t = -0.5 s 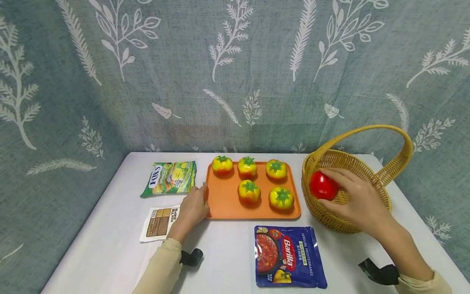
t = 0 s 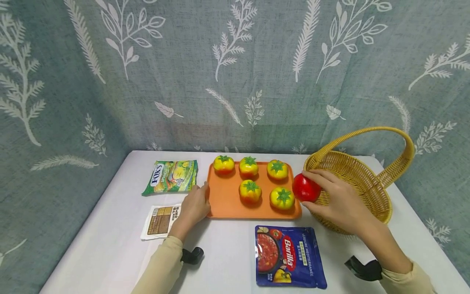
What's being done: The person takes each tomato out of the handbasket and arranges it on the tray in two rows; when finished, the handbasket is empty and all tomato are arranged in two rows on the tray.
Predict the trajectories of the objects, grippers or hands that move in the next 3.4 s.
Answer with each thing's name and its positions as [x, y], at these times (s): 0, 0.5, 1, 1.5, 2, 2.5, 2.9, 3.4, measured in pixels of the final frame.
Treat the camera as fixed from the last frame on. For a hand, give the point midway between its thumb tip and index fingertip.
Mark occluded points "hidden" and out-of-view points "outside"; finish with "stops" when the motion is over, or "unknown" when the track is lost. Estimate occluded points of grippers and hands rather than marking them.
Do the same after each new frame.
red tomato: [306, 188] [284, 185] [265, 184] [248, 183] [234, 182] [225, 187] [221, 189] [219, 192]
right hand: [297, 188] [275, 187] [254, 185] [237, 183] [224, 182] [214, 186] [213, 189] [210, 192]

